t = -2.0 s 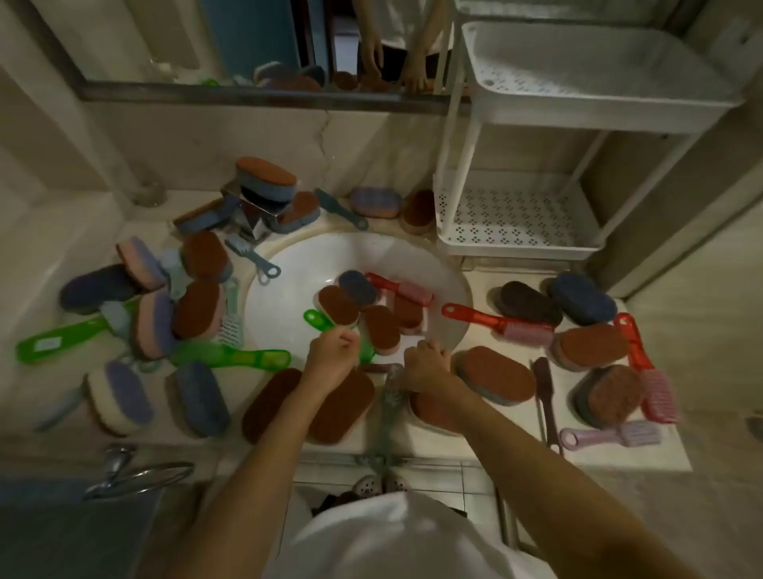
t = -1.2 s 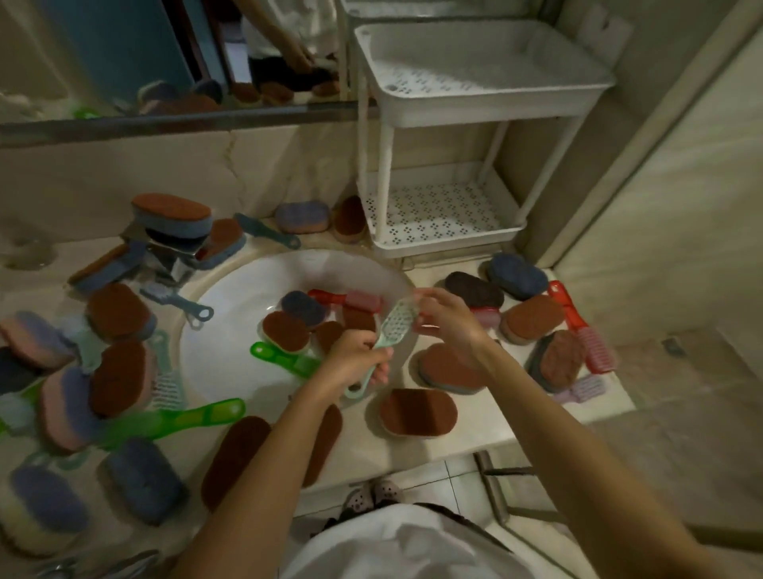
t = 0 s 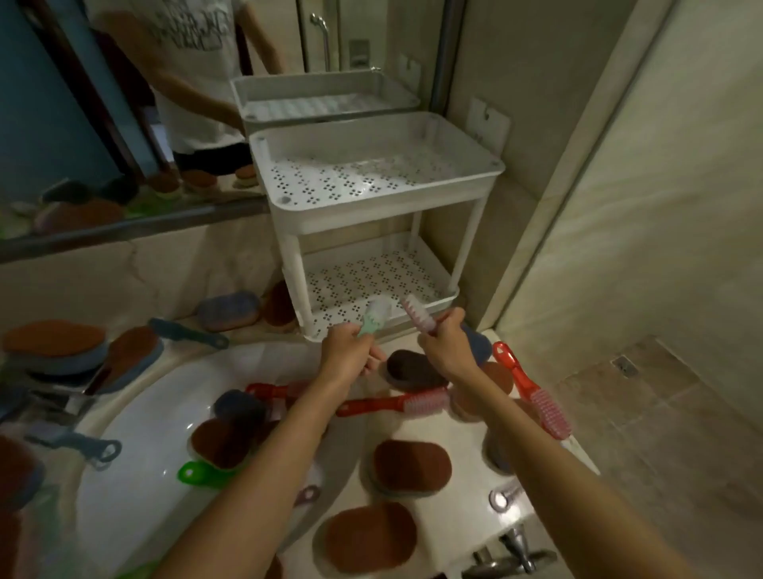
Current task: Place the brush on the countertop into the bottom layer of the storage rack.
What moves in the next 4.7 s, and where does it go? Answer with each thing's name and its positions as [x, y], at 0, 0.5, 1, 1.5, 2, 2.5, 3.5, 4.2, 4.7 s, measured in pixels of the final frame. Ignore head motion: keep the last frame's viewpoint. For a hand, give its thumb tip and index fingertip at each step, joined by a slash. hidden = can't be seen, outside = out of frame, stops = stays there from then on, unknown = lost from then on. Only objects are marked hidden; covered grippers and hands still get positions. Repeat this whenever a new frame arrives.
mint green small brush: [368, 325] [344, 294] [347, 292] [337, 306] [311, 277] [307, 280] [308, 284] [312, 293] [312, 293]
dusty pink small brush: [426, 320] [389, 285] [376, 292] [351, 293] [352, 294] [342, 291] [327, 289] stops
light pink small brush: [510, 493] [510, 493] [510, 493] [510, 493] [510, 493] [510, 493] [510, 493] [510, 493] [539, 471]
left hand: [366, 337]/[379, 333] [352, 306]/[339, 301] [356, 297]/[341, 299] [328, 293]/[316, 277] [320, 285]/[311, 272] [318, 285]/[309, 275] [325, 289]/[312, 290] [405, 369]/[416, 361] [452, 432]/[465, 430]
right hand: [426, 332]/[439, 316] [386, 290]/[389, 286] [378, 293]/[383, 284] [355, 291]/[353, 279] [355, 286]/[354, 277] [343, 286]/[341, 284] [338, 276]/[333, 282] [449, 385]/[442, 369] [501, 475]/[537, 474]

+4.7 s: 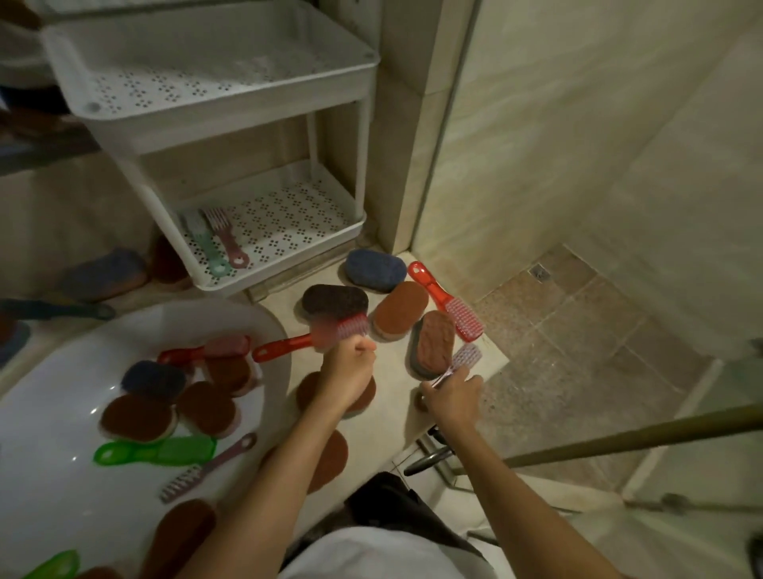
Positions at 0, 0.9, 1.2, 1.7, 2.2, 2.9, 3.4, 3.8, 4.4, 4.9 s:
light pink small brush: [453, 369] [302, 357] [31, 458] [16, 554] [18, 495] [228, 268] [224, 247] [232, 246] [261, 216] [263, 218]
dusty pink small brush: [207, 468] [207, 468] [207, 468] [197, 474] [165, 420] [285, 230] [244, 217] [239, 215] [244, 227] [244, 227]
left hand: [365, 351]/[379, 347] [329, 351]/[325, 351] [60, 412]/[58, 418] [47, 529]/[44, 528] [60, 477]/[44, 476] [237, 279]/[244, 262] [230, 263]/[231, 249] [233, 248]/[236, 244] [235, 214]/[246, 207] [249, 262]/[249, 231]
right hand: [422, 380]/[455, 373] [329, 408]/[327, 417] [168, 447]/[159, 461] [221, 465]/[227, 458] [194, 426]/[203, 413] [284, 254]/[295, 248] [249, 227]/[256, 215] [240, 226]/[252, 218] [273, 227]/[272, 226] [277, 227]/[266, 218]

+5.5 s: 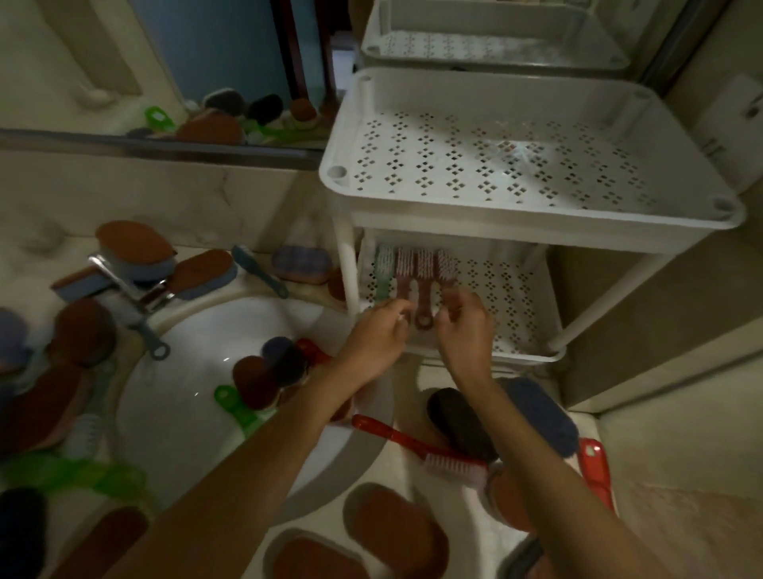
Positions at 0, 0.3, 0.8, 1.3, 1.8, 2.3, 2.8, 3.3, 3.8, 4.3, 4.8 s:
blue small brush: [145, 334] [145, 334] [145, 334] [141, 332] [119, 330] [105, 288] [416, 375] [490, 298] [471, 285] [467, 287] [473, 285]
mint green small brush: [34, 351] [34, 351] [34, 351] [23, 332] [10, 307] outside [341, 356] [421, 295] [410, 282] [406, 286] [489, 298]
left hand: [405, 314]/[416, 301] [238, 360]/[251, 353] [37, 370]/[58, 374] [31, 352]/[26, 336] [5, 299]/outside outside/[2, 283] [322, 378]/[328, 368] [420, 307]/[425, 316] [402, 304]/[414, 315] [401, 303]/[410, 309] [467, 303]/[479, 319]
right hand: [447, 307]/[443, 295] [285, 355]/[279, 348] [157, 356]/[183, 343] [145, 352]/[159, 350] [137, 345]/[143, 344] [106, 312]/[100, 323] [393, 379]/[384, 392] [498, 314]/[501, 318] [471, 293]/[477, 291] [474, 285]/[481, 277] [489, 286]/[490, 284]

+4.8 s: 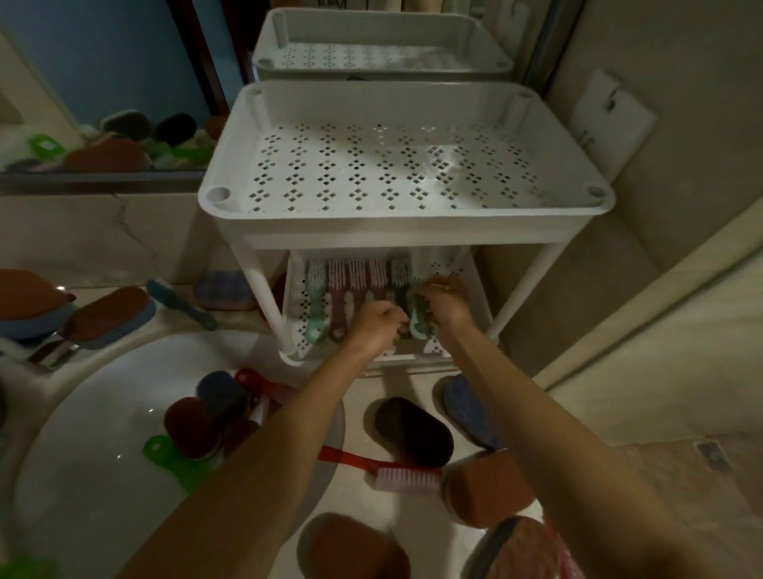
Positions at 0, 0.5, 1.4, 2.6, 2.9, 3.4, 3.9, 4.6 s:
green small brush: outside outside outside outside outside outside outside [89, 366]
left hand: [397, 309]/[411, 324] [385, 320]/[378, 295] [318, 335]/[332, 334] outside outside outside outside outside
right hand: [419, 288]/[419, 287] [437, 278]/[431, 283] [373, 338]/[370, 326] outside outside outside outside [98, 381]/[107, 354]

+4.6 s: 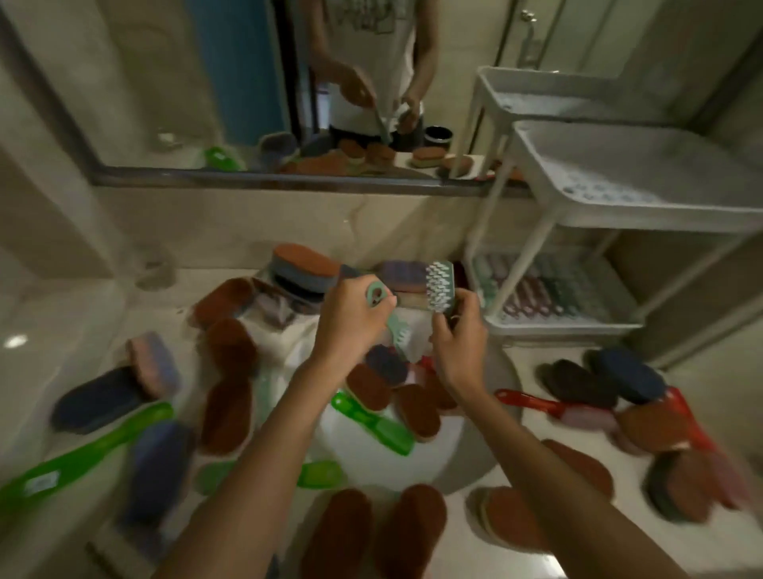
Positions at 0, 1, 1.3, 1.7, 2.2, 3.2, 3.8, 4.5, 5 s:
green small brush: [387, 313] [578, 286] [557, 281] [560, 266] [568, 279] [602, 275] [598, 273] [599, 293] [599, 293]
green small brush: [444, 298] [588, 282] [579, 275] [577, 272] [582, 287] stops
left hand: [391, 295]/[383, 306] [551, 289]/[564, 282] [538, 289]/[550, 276] [541, 281]/[554, 270] [551, 291]/[565, 280] [556, 299]/[549, 290] [559, 299]/[555, 295] [487, 330]/[492, 326] [352, 345]/[358, 346]
right hand: [439, 311]/[443, 294] [588, 292]/[598, 281] [586, 281]/[584, 281] [577, 277]/[582, 273] [566, 269]/[558, 274] [598, 286]/[604, 279] [598, 294]/[601, 279] [518, 349]/[508, 346] [405, 308]/[414, 297]

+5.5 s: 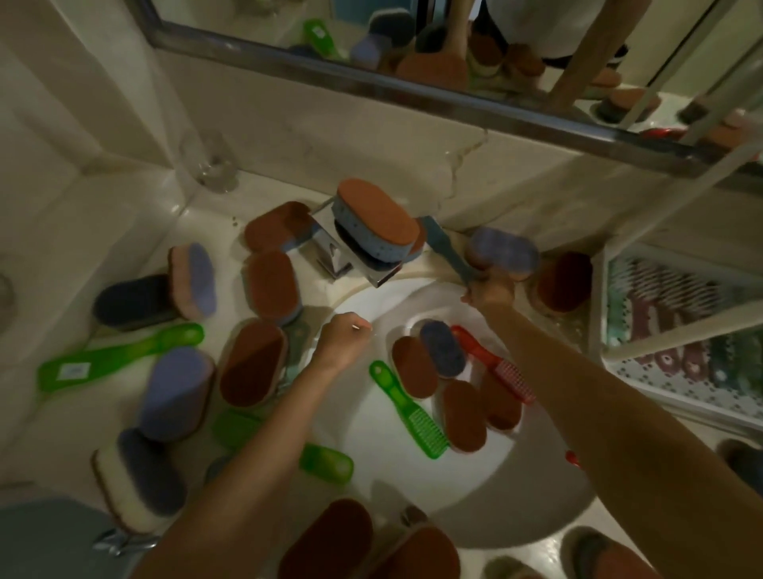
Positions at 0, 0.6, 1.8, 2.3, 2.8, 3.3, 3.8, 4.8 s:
blue small brush: [451, 253] [421, 359] [404, 396] [485, 403] [751, 435] [659, 358] [649, 368] hidden
mint green small brush: [292, 364] [292, 364] [297, 343] [349, 338] [642, 415] [651, 385] [657, 386] outside
left hand: [374, 327]/[374, 335] [411, 358]/[385, 348] [323, 383]/[306, 337] [358, 349]/[362, 344] [646, 424]/[646, 406] [663, 402]/[653, 390] [665, 402]/[661, 388] outside
right hand: [472, 282]/[473, 271] [443, 405]/[443, 410] [390, 420]/[387, 422] [472, 427]/[467, 427] [730, 468]/[748, 432] [701, 372]/[680, 343] [682, 373]/[635, 355] outside

